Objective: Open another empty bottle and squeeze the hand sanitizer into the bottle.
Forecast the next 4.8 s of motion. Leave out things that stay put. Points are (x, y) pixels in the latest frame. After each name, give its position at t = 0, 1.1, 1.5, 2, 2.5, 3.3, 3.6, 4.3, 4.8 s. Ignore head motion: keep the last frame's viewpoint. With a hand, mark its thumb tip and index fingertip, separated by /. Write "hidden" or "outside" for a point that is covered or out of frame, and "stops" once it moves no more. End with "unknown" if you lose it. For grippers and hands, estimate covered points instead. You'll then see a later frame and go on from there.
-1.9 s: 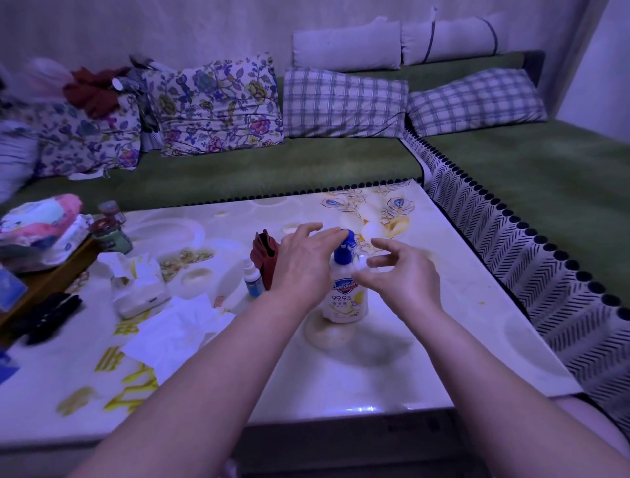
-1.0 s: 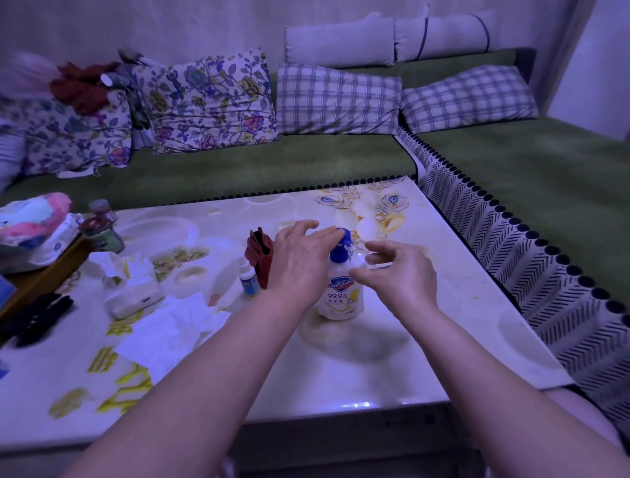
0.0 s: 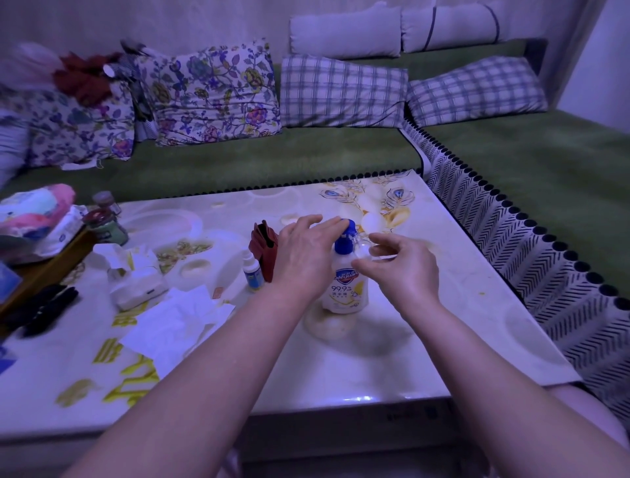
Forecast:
left hand: (326, 248)/(347, 215) (346, 272)/(347, 217) (343, 271)/(348, 221) (344, 266)/(347, 217) (343, 268)/(346, 215) (338, 265)/(347, 215) (339, 266)/(348, 220) (346, 269)/(348, 214) (346, 268)/(347, 214)

